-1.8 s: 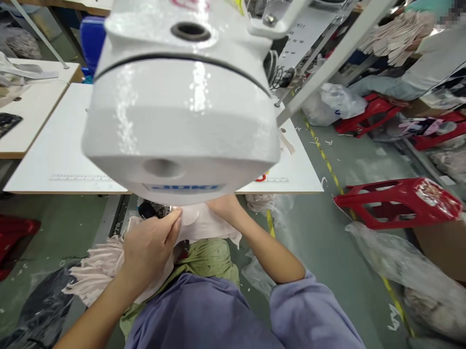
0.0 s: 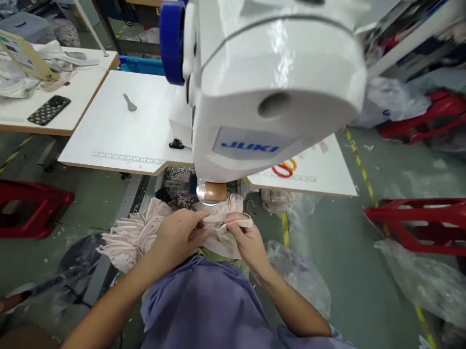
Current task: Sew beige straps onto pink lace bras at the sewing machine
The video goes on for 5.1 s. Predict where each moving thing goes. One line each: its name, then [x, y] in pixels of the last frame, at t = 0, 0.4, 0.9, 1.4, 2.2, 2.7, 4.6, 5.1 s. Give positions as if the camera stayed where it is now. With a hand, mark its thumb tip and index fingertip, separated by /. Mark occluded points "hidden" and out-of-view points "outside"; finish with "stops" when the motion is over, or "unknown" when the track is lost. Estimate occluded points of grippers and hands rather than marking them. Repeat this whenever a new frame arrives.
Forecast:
pink lace bra: [221, 236] [228, 240] [238, 252] [216, 256] [227, 257] [224, 248] [221, 222] [222, 223]
beige strap: [234, 223] [266, 265] [244, 284] hidden hidden hidden hidden hidden
beige strap: hidden hidden hidden hidden [255, 135] [243, 216] hidden hidden
left hand: [214, 231]/[211, 214] [216, 238]/[216, 241] [250, 348]/[232, 344] [183, 197]/[174, 201] [232, 228]/[215, 240] [226, 229]/[212, 242] [215, 193]/[220, 198] [215, 194]/[221, 193]
right hand: [229, 225]/[223, 224] [225, 262]/[219, 264] [234, 241]/[234, 225] [249, 241]/[248, 244] [258, 126]/[259, 128] [235, 231]/[227, 233] unknown

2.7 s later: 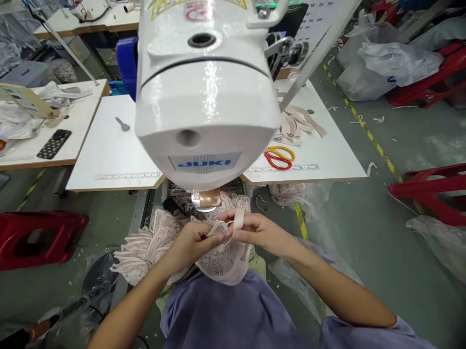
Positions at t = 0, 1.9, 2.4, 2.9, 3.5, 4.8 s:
pink lace bra: [224, 256] [217, 230] [218, 231] [220, 224] [226, 218] [229, 216]
left hand: [225, 236]/[213, 251] [207, 202]/[214, 205] [207, 203]/[215, 200] [203, 206]/[209, 202] [205, 211]/[210, 205] [217, 215]/[215, 195]

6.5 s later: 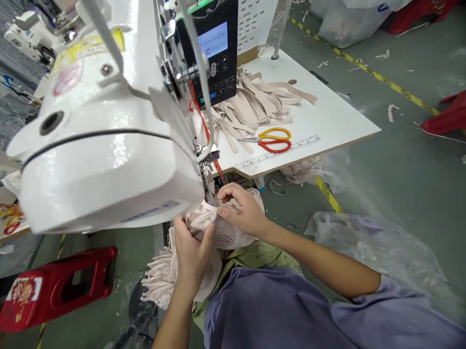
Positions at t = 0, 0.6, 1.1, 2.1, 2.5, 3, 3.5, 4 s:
pink lace bra: [218, 228] [223, 226] [230, 266] [208, 279] [229, 254] [218, 248] [224, 255] [218, 253]
beige strap: hidden hidden hidden [238, 271] [226, 259] [214, 246] [220, 263] [227, 266]
right hand: [216, 209]/[220, 201] [220, 217]/[222, 204] [236, 263]/[239, 264] [224, 256]/[223, 254] [236, 238]/[240, 243] [227, 235]/[229, 239] [240, 280]/[232, 267] [241, 261]/[243, 258]

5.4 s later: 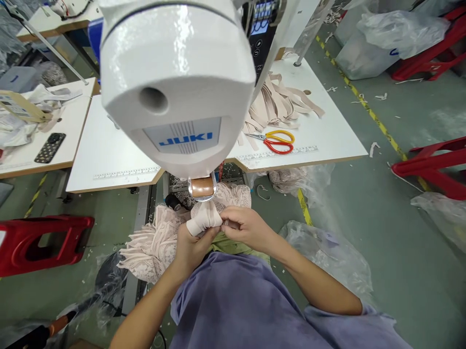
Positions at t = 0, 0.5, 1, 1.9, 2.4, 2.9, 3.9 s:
pink lace bra: [205, 219] [195, 219] [208, 217] [207, 224] [218, 202] [196, 204] [194, 197]
beige strap: [197, 225] [191, 216] [199, 222] [226, 215] [212, 204] [196, 191] [185, 197]
left hand: [220, 227]/[221, 225] [210, 217]/[211, 224] [223, 227]/[225, 226] [225, 216]/[221, 220] unknown
right hand: [225, 227]/[220, 229] [229, 218]/[225, 216] [230, 224]/[233, 222] [228, 221]/[224, 223] [221, 219]/[221, 207] [212, 192]/[210, 194] [212, 182]/[208, 182]

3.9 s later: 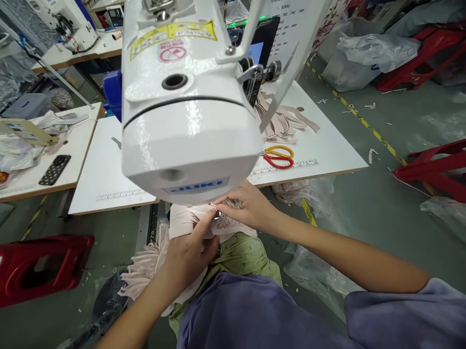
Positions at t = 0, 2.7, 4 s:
pink lace bra: [200, 220] [205, 221] [215, 246]
beige strap: [191, 221] [188, 221] [219, 232]
left hand: [212, 236]/[212, 210] [211, 229]/[197, 206] [219, 233]/[222, 247]
right hand: [218, 205]/[214, 205] [213, 181]/[212, 168] [227, 234]/[221, 229]

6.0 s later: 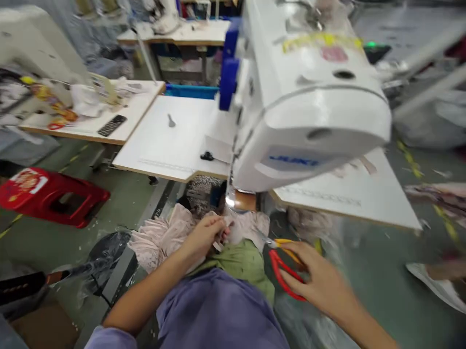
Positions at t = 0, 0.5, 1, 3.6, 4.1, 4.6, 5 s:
pink lace bra: [218, 236] [230, 236] [227, 230] [233, 210] [232, 209] [233, 207] [236, 205]
beige strap: hidden [233, 222] [229, 220] [218, 209] stops
red and yellow scissors: [282, 260] [260, 250] [263, 256] [329, 181] stops
left hand: [229, 222]/[228, 232] [237, 224]/[235, 235] [233, 219]/[228, 230] [242, 224]/[243, 201] [240, 223]/[242, 200] [236, 222]/[237, 199] [238, 223]/[241, 200]
right hand: [285, 267]/[280, 249] [261, 256]/[258, 243] [264, 265]/[258, 246] unknown

